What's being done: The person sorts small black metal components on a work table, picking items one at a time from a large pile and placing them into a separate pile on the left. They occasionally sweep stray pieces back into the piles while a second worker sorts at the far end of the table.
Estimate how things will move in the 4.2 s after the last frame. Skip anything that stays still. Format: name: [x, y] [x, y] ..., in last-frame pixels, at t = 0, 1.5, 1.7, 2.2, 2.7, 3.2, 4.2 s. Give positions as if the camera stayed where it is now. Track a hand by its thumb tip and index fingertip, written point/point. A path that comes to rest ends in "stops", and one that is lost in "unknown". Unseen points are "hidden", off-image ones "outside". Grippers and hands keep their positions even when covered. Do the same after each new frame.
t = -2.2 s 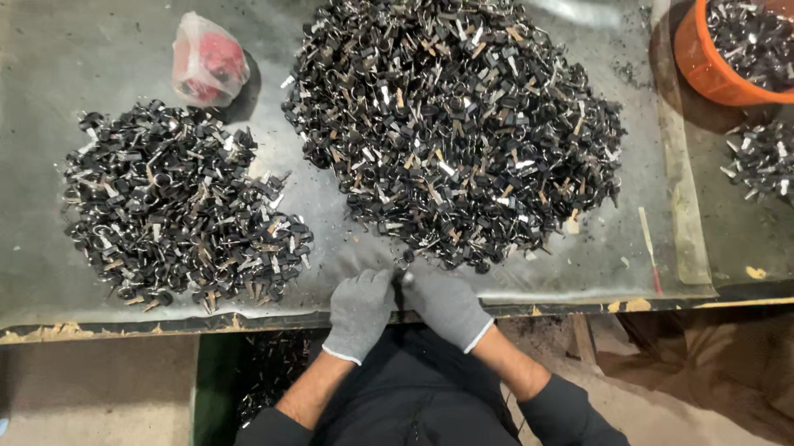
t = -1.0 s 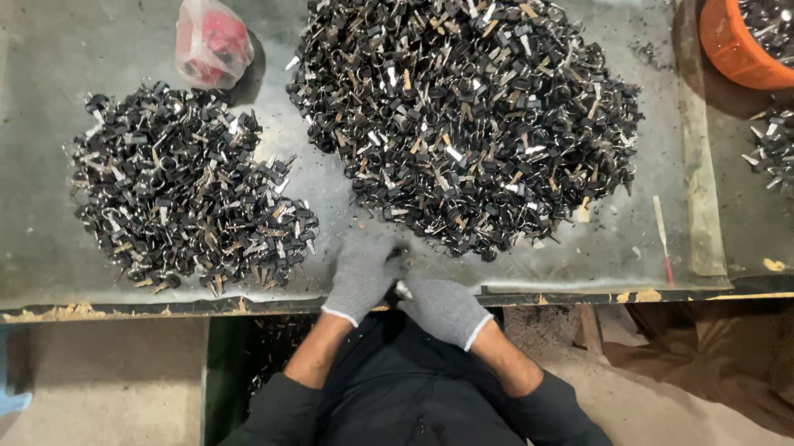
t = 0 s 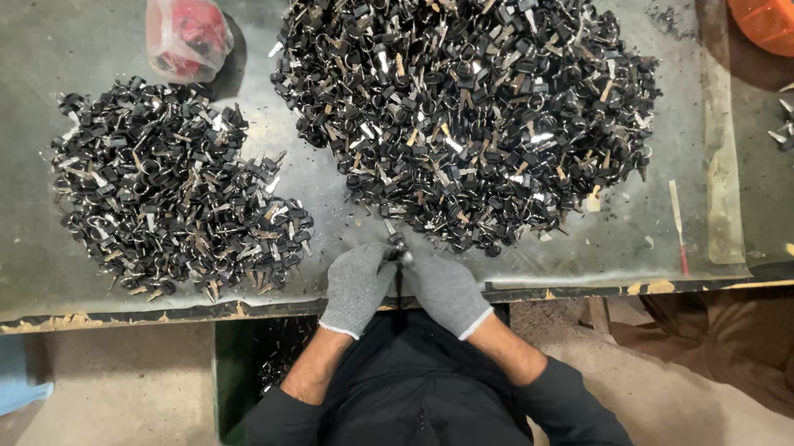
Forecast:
left hand: [392, 266]/[389, 255] [386, 260]/[389, 246] [383, 260]/[384, 236] [384, 262]/[394, 241] [390, 261]/[392, 248] [386, 268]/[397, 243] [360, 236]/[349, 225]
right hand: [406, 273]/[409, 228] [409, 253]/[414, 215] [417, 257]/[410, 226] [402, 270]/[406, 262] [421, 267]/[427, 252] [399, 274]/[408, 263] [404, 264]/[414, 230]

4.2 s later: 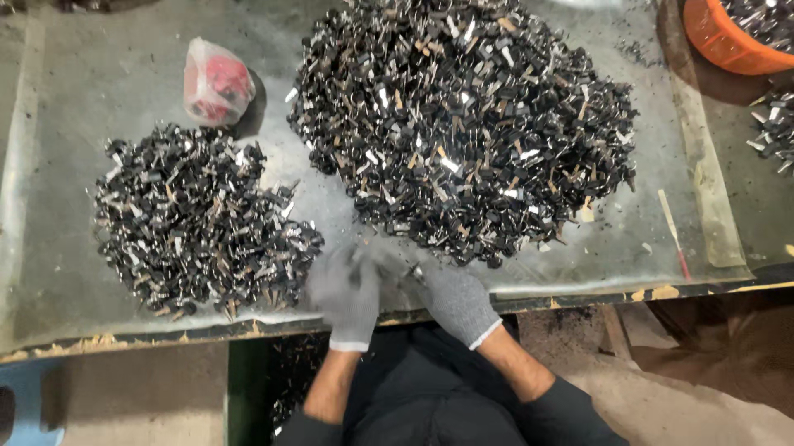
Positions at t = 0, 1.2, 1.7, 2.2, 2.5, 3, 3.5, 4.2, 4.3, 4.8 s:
small metal trimming blade: [418, 273] [402, 273] [406, 277] [411, 282] [407, 282] [411, 278] [413, 281] [415, 284] [410, 286] [416, 276]
left hand: [369, 256]/[358, 247] [391, 285]/[391, 273] [391, 284]/[390, 275] [393, 284]/[377, 251] [392, 287]/[395, 275] [395, 287]/[395, 275] [391, 288]/[392, 262] [395, 288]/[392, 285] [396, 291]/[392, 292] [403, 292]/[394, 296]
right hand: [412, 284]/[420, 252] [406, 287]/[410, 279] [420, 279]/[422, 276] [414, 293]/[420, 278] [421, 291]/[421, 273] [417, 290]/[418, 267] [418, 291]/[420, 282] [423, 293]/[428, 282] [420, 293]/[423, 288] [415, 286]/[422, 276]

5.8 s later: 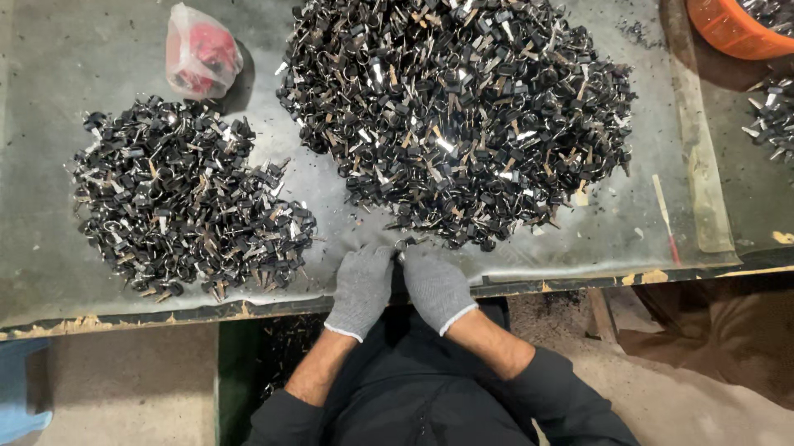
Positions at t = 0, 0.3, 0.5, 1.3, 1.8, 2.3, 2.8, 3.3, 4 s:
small metal trimming blade: [401, 256] [405, 256] [406, 252] [408, 245] [400, 265] [409, 260] [404, 279] [407, 263] [404, 268]
black-headed keys on a ring: [404, 245] [402, 246] [400, 245] [397, 243] [390, 248] [369, 252] [314, 198] stops
left hand: [387, 264]/[391, 251] [385, 265]/[389, 252] [385, 267]/[389, 254] [386, 267]/[381, 247] [388, 274]/[391, 261] [368, 258]/[364, 255] [406, 249]/[411, 235] [386, 266]/[386, 252] [383, 262]/[384, 242]
right hand: [411, 258]/[419, 256] [417, 254]/[422, 252] [406, 271]/[412, 258] [403, 257]/[406, 243] [414, 274]/[418, 264] [409, 269]/[415, 255] [417, 292]/[420, 283] [403, 274]/[413, 262] [409, 274]/[412, 263]

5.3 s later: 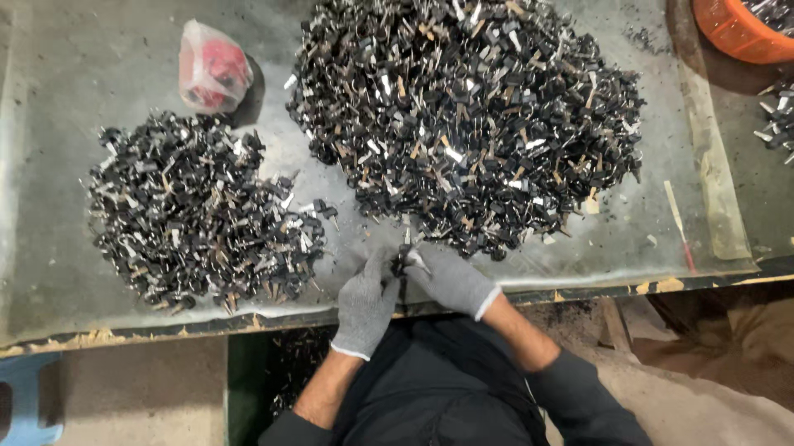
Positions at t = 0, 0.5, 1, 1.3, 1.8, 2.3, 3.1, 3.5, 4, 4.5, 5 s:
small metal trimming blade: [416, 258] [412, 275] [419, 264] [412, 304] [428, 275] [411, 263] [416, 263] [416, 264] [406, 268] [418, 274] [413, 268]
black-headed keys on a ring: [403, 256] [414, 262] [404, 262] [412, 271] [421, 258] [406, 257] [411, 252] [407, 252] [405, 242] [411, 258] [408, 262]
left hand: [393, 281]/[386, 253] [396, 283]/[393, 282] [412, 294]/[402, 292] [401, 278]/[405, 253] [408, 272]/[411, 247] [394, 271]/[398, 259] [397, 269]/[399, 262] [397, 269]/[401, 258] [392, 274]/[402, 252] [398, 274]/[392, 274] [398, 277]/[394, 278]
right hand: [402, 270]/[407, 264] [425, 284]/[429, 279] [418, 277]/[424, 264] [417, 320]/[418, 307] [429, 288]/[437, 272] [406, 276]/[419, 267] [421, 275]/[426, 263] [418, 269]/[425, 250] [415, 277]/[419, 258] [423, 286]/[426, 269] [420, 277]/[425, 268]

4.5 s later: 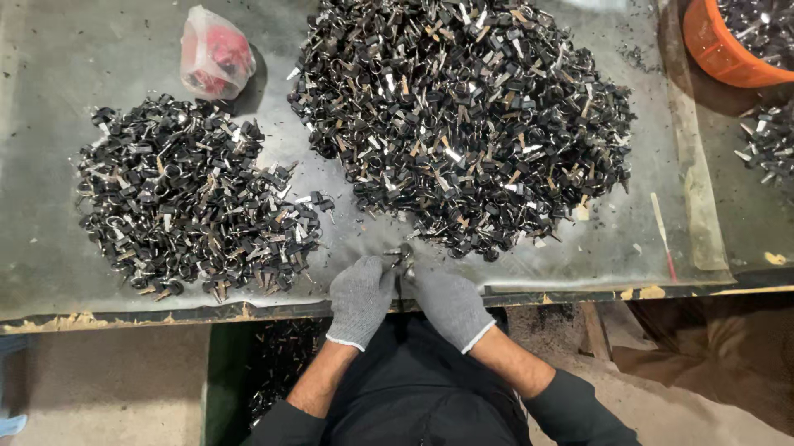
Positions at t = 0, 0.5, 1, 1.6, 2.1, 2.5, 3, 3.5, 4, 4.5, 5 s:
small metal trimming blade: [409, 273] [405, 267] [407, 272] [407, 292] [416, 290] [472, 292] [482, 292] [459, 291] [438, 288] [450, 279] [423, 255]
smaller pile of black-headed keys: [193, 201] [193, 201] [185, 198] [174, 193] [186, 193] [173, 192] [150, 195] [156, 182] [153, 175] stops
left hand: [390, 272]/[384, 272] [390, 275]/[385, 276] [319, 225]/[308, 193] [266, 126]/[253, 87] [292, 215]/[255, 194] [271, 208]/[250, 175] [312, 153]/[291, 130] [241, 247]/[147, 251] [261, 237]/[243, 246] [389, 256]/[389, 243] [393, 267]/[397, 253]
right hand: [414, 285]/[417, 269] [412, 276]/[416, 267] [399, 286]/[411, 265] [404, 306]/[401, 278] [416, 305]/[410, 279] [464, 304]/[465, 288] [470, 295]/[476, 279] [448, 295]/[455, 275] [428, 297]/[439, 272] [429, 287]/[437, 279] [429, 263]/[430, 249]

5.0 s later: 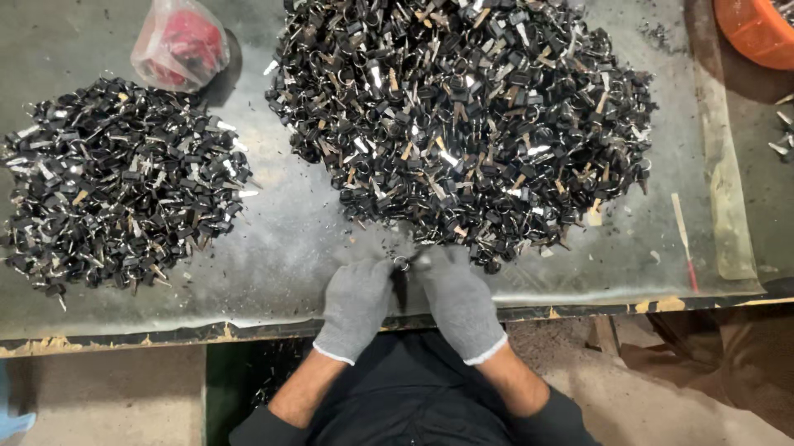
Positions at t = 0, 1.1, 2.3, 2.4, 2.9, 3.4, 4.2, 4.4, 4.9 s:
small metal trimming blade: [419, 263] [403, 270] [401, 279] [400, 279] [411, 284] [430, 268] [419, 269] [416, 269] [404, 265]
left hand: [388, 275]/[392, 260] [386, 282]/[384, 273] [387, 288]/[380, 285] [387, 286]/[384, 283] [401, 310]/[383, 301] [391, 265]/[404, 244] [386, 280]/[392, 264] [388, 279]/[383, 255] [389, 277]/[393, 261]
right hand: [426, 272]/[427, 256] [406, 284]/[410, 256] [414, 288]/[422, 282] [412, 293]/[425, 277] [415, 296]/[419, 275] [430, 288]/[444, 280] [421, 284]/[419, 240] [410, 283]/[423, 268] [415, 275]/[423, 269]

